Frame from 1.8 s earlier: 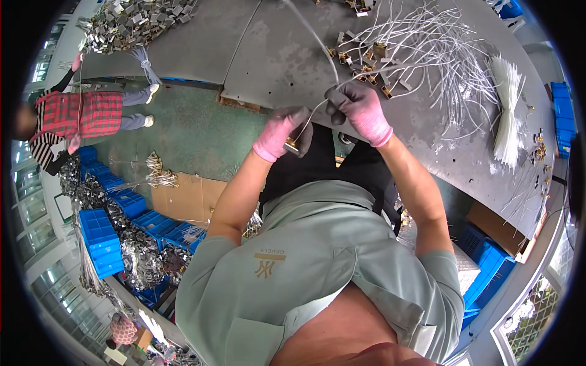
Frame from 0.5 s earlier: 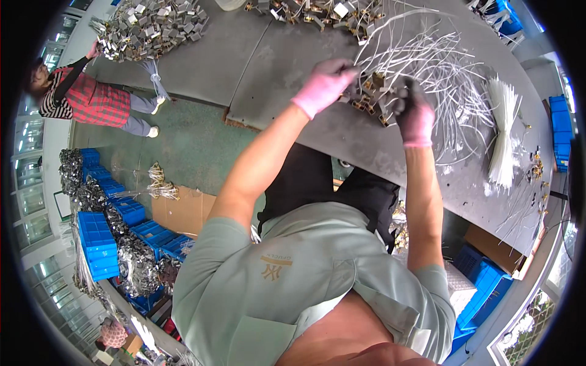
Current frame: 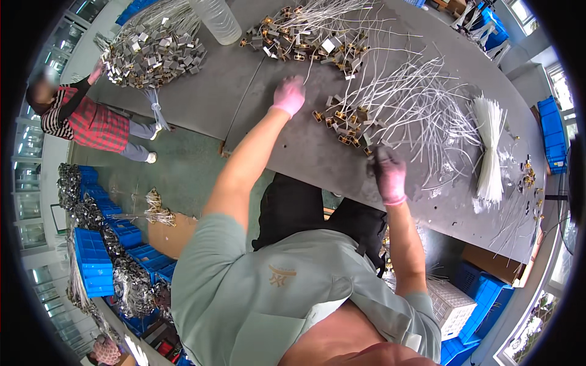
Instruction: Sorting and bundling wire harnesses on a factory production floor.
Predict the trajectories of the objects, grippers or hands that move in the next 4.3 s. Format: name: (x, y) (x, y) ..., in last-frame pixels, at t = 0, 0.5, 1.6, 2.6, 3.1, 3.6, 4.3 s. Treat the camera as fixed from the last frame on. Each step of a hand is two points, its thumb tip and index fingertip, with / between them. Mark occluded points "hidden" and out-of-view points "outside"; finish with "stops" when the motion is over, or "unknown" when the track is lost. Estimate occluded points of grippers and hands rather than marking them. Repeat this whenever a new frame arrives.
bundle of wires with square brass ends: (369, 106) (369, 106) (369, 106) (372, 113) (359, 103) (393, 80) (351, 77)
wire with square metal end: (310, 62) (295, 138) (323, 136) hidden hidden hidden hidden
left hand: (299, 89)/(298, 82) (251, 214)/(255, 211) (282, 164)/(290, 164) (375, 105)/(364, 112) (361, 101)/(363, 96) (392, 90)/(394, 32) (325, 33)/(327, 49)
right hand: (381, 148)/(370, 151) (320, 110)/(317, 106) (302, 151)/(304, 159) (369, 115)/(366, 112) (366, 118)/(374, 102) (387, 45)/(398, 11) (485, 169)/(487, 168)

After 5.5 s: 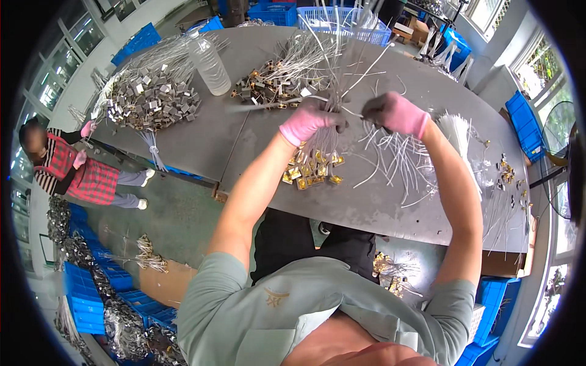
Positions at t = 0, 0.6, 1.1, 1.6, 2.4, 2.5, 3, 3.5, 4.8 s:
bundle of wires with square brass ends: (328, 124) (329, 118) (342, 115) (340, 128) (314, 117) (315, 115) (321, 114) (311, 124) (318, 126)
white tie strip: (353, 113) (278, 91) (344, 115) (338, 106) (326, 90) (326, 91) (336, 87) (332, 94) (348, 99)
left hand: (345, 124)/(348, 109) (333, 102)/(335, 84) (348, 93)/(352, 118) (352, 98)/(353, 92) (346, 97)/(342, 93) (343, 95)/(339, 89) (341, 87)/(335, 83) (311, 89)/(316, 95) (347, 100)/(342, 90)
right hand: (371, 116)/(366, 118) (304, 95)/(301, 85) (350, 82)/(335, 90) (351, 103)/(341, 93) (346, 86)/(340, 77) (348, 90)/(342, 83) (352, 83)/(344, 76) (360, 106)/(359, 105) (355, 91)/(344, 80)

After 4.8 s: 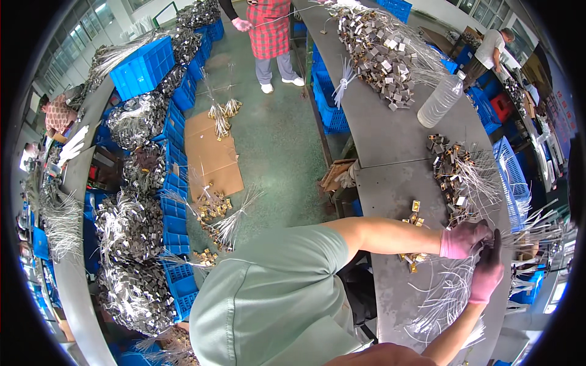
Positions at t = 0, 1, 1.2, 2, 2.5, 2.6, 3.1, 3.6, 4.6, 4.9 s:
bundle of wires with square brass ends: (469, 242) (459, 212) (347, 168) (217, 203) (249, 218) (261, 222) (391, 264) stops
wire with square metal end: hidden hidden hidden hidden hidden hidden hidden (429, 174) (418, 270) (422, 269)
left hand: (481, 244)/(487, 237) (491, 215)/(484, 203) (383, 145)/(399, 138) (216, 200)/(214, 204) (302, 182)/(304, 181) (330, 170)/(332, 168) (436, 181)/(440, 162) (384, 180)/(385, 180) (356, 239)/(359, 239) (352, 232)/(358, 227)
right hand: (491, 248)/(494, 234) (457, 236)/(464, 221) (449, 237)/(455, 224) (438, 305)/(447, 313) (433, 312)/(435, 313) (434, 306)/(437, 307) (426, 318)/(431, 315) (446, 318)/(446, 317) (445, 298)/(448, 293) (457, 302)/(457, 294)

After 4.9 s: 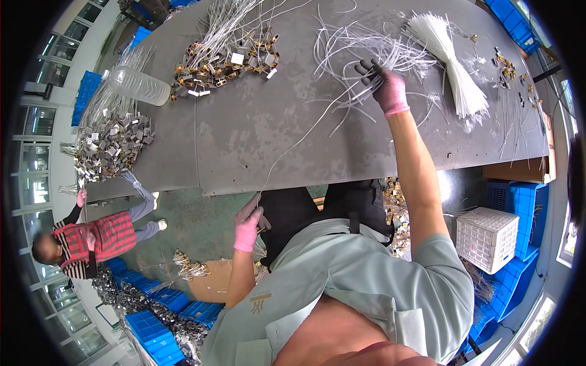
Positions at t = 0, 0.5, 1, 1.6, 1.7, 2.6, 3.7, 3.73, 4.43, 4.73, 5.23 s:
wire with square metal end: (307, 134) (307, 137) (291, 111) (314, 80) stops
wire with square metal end: hidden hidden hidden hidden hidden (258, 141) (276, 138) (268, 141) (267, 109) (274, 86) (283, 57)
handful of translucent sleeves: (375, 81) (352, 84) (289, 118) (328, 90) (329, 119) (289, 106) (307, 74) (291, 90) (262, 125) (300, 77) hidden
left hand: (260, 209)/(259, 196) (265, 210)/(266, 194) (272, 182)/(280, 172) (279, 88)/(256, 71) (282, 79)/(265, 65) (241, 222)/(243, 225) (251, 211)/(249, 209) (251, 210)/(249, 208) (268, 161)/(264, 147) (272, 99)/(252, 88) (254, 93)/(249, 84)
right hand: (379, 64)/(369, 61) (344, 81)/(336, 84) (286, 124)/(288, 132) (336, 104)/(330, 98) (337, 119)/(333, 111) (282, 104)/(277, 102) (302, 81)/(294, 79) (293, 89)/(287, 87) (263, 142)/(270, 145) (297, 87)/(301, 96) (367, 83)/(367, 80)

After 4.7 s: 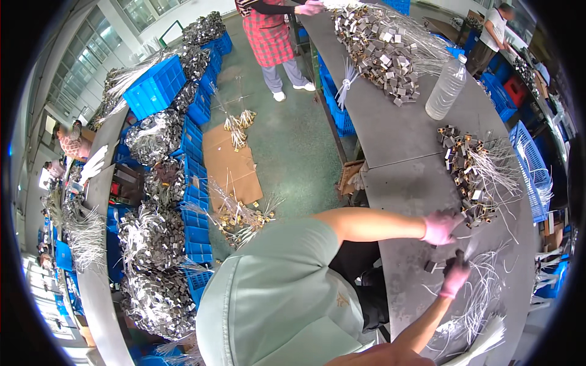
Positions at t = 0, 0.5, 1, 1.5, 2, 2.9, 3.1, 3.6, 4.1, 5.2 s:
wire with square metal end: (466, 240) (480, 235) stops
wire with square metal end: hidden hidden hidden (449, 179) (407, 200) (431, 248) (425, 252) (420, 269) (421, 263) (440, 238)
handful of translucent sleeves: hidden hidden hidden hidden hidden hidden (483, 316) (477, 317) (484, 315) (438, 223)
left hand: (453, 237)/(459, 216) (446, 207)/(451, 199) (448, 191)/(456, 183) (405, 199)/(409, 196) (325, 211)/(323, 212) (357, 235)/(351, 236) (356, 236)/(350, 236) (353, 239)/(348, 239) (349, 234)/(343, 235) (428, 230)/(428, 234)
right hand: (460, 254)/(452, 256) (458, 300)/(458, 299) (469, 312)/(471, 307) (458, 311)/(463, 306) (459, 312)/(460, 310) (460, 302)/(460, 299) (474, 311)/(469, 305) (477, 307)/(476, 297) (482, 306)/(481, 299) (424, 243)/(421, 241)

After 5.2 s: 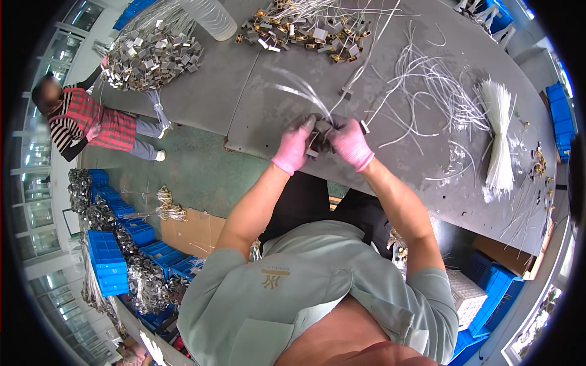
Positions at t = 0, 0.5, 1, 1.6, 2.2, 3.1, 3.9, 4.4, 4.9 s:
wire with square metal end: (339, 102) (360, 67) hidden hidden hidden hidden hidden hidden hidden
wire with square metal end: hidden hidden hidden (293, 103) (286, 130) (218, 128) (227, 111) (264, 87) (308, 91)
wire with square metal end: hidden hidden hidden (296, 100) (298, 138) (306, 141) (318, 128) (347, 117) (373, 92)
handful of translucent sleeves: (314, 101) (365, 110) (399, 119) (330, 114) (348, 80) (390, 48) (398, 62) (353, 100) (365, 95)
left hand: (313, 118)/(320, 117) (334, 52)/(329, 29) (307, 87)/(299, 71) (283, 156)/(282, 151) (255, 215)/(258, 214) (249, 221)/(249, 220) (272, 194)/(273, 191) (309, 165)/(306, 161) (326, 132)/(331, 127)
right hand: (324, 129)/(322, 129) (371, 129)/(368, 135) (390, 142)/(384, 134) (318, 127)/(314, 128) (319, 83)/(314, 81) (362, 60)/(355, 59) (382, 77)/(378, 69) (336, 122)/(335, 126) (351, 119)/(349, 125)

